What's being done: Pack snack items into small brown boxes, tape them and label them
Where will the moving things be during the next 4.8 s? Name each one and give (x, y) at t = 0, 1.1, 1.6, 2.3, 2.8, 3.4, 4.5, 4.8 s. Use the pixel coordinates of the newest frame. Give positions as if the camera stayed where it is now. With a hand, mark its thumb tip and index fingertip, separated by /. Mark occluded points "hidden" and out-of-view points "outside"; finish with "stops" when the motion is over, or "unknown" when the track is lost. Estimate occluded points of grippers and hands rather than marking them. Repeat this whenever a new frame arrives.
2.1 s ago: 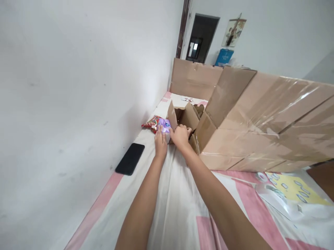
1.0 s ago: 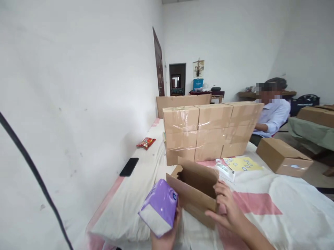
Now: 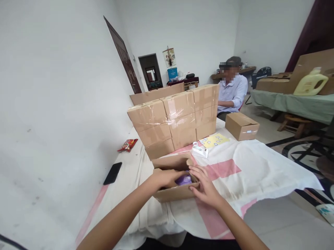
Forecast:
small brown cardboard box: (175, 181) (172, 185) (167, 173) (166, 173) (166, 174) (164, 171) (165, 166) (165, 164)
left hand: (183, 184)/(188, 177) (178, 200)/(170, 175) (169, 180)/(164, 166) (166, 181)/(162, 168) (166, 182)/(163, 169) (165, 179)/(161, 167) (166, 175)/(162, 161) (166, 174)/(163, 160)
right hand: (191, 187)/(188, 174) (179, 177)/(174, 169) (177, 163)/(174, 157) (200, 147)/(203, 149) (197, 147)/(202, 149) (200, 145)/(203, 148) (206, 148)/(208, 145) (206, 149)/(208, 146)

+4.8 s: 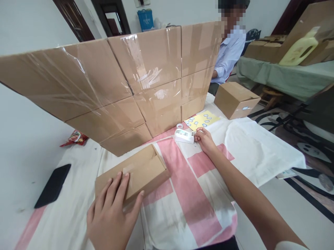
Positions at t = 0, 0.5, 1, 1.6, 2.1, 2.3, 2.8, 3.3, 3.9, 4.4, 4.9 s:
small brown cardboard box: (133, 176) (132, 176) (135, 176) (140, 181) (165, 194) (165, 194) (165, 194) (166, 195) (152, 191) (163, 185) (162, 184)
strip of clear tape: hidden hidden (195, 138) (188, 135) (148, 157) (146, 156) (146, 163) (151, 164) (162, 160) stops
left hand: (137, 190)/(127, 172) (137, 190)/(126, 172) (136, 190)/(127, 173) (142, 214)/(138, 187) (168, 221)/(162, 194) (166, 221)/(162, 194) (164, 222)/(160, 196) (161, 221)/(160, 197) (129, 222)/(143, 199) (167, 208)/(149, 177) (165, 206)/(151, 176)
right hand: (195, 135)/(198, 131) (195, 136)/(200, 133) (197, 136)/(201, 133) (185, 141)/(188, 133) (151, 174)/(141, 166) (142, 172)/(135, 163) (137, 177)/(126, 158) (141, 176)/(145, 167) (212, 171)/(212, 162) (217, 175)/(215, 168) (218, 176)/(216, 170)

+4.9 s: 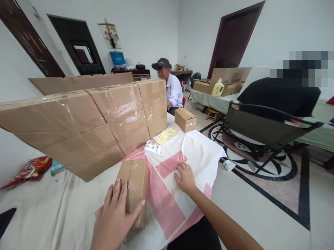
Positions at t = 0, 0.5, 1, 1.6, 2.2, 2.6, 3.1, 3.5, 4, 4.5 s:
small brown cardboard box: (133, 191) (123, 189) (120, 189) stops
left hand: (133, 199)/(122, 182) (127, 201)/(124, 180) (133, 199)/(140, 195) (178, 177)/(180, 178) stops
right hand: (176, 173)/(175, 169) (176, 173)/(175, 169) (172, 160)/(173, 161) (170, 141)/(167, 139) (171, 134)/(171, 136) (166, 142)/(163, 144) (165, 146)/(165, 147) (167, 147)/(166, 149) (173, 136)/(172, 136) (170, 142)/(169, 144)

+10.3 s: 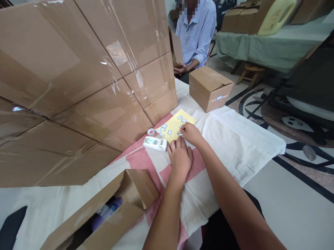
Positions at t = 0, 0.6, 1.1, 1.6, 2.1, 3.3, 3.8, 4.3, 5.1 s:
small brown cardboard box: (107, 212) (107, 212) (107, 212) (107, 212) (107, 212) (107, 212) outside (110, 243) (115, 234)
yellow label sheet: (175, 126) (175, 126) (175, 126) (175, 127) (174, 128) (174, 132) (183, 130) stops
small blue-edged white label: (180, 135) (180, 133) (180, 132) (180, 131) (178, 132) hidden (150, 158) (156, 151) (154, 164)
left hand: (187, 147)/(184, 137) (188, 147)/(184, 138) (189, 148)/(185, 138) (194, 147)/(185, 138) (194, 147)/(185, 139) (188, 162)/(190, 158) (108, 223)/(96, 199) (112, 205)/(114, 199) (115, 196)/(125, 185)

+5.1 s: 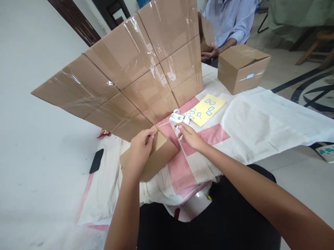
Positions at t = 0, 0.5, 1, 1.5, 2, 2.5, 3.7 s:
small brown cardboard box: (151, 154) (151, 152) (147, 154) (147, 153) (143, 153) (144, 154) (278, 92)
small blue-edged white label: (177, 128) (174, 132) (182, 118) (169, 138) (164, 146) hidden hidden
left hand: (152, 136)/(157, 133) (153, 136)/(155, 129) (154, 141)/(154, 139) (153, 147)/(153, 140) (144, 152)/(148, 144) (149, 150)/(151, 145) (305, 93)/(306, 84)
right hand: (179, 126)/(175, 129) (176, 129)/(174, 134) (183, 120)/(181, 123) (169, 142)/(167, 145) (170, 156)/(163, 149) (161, 129)/(159, 137) outside/(307, 84)

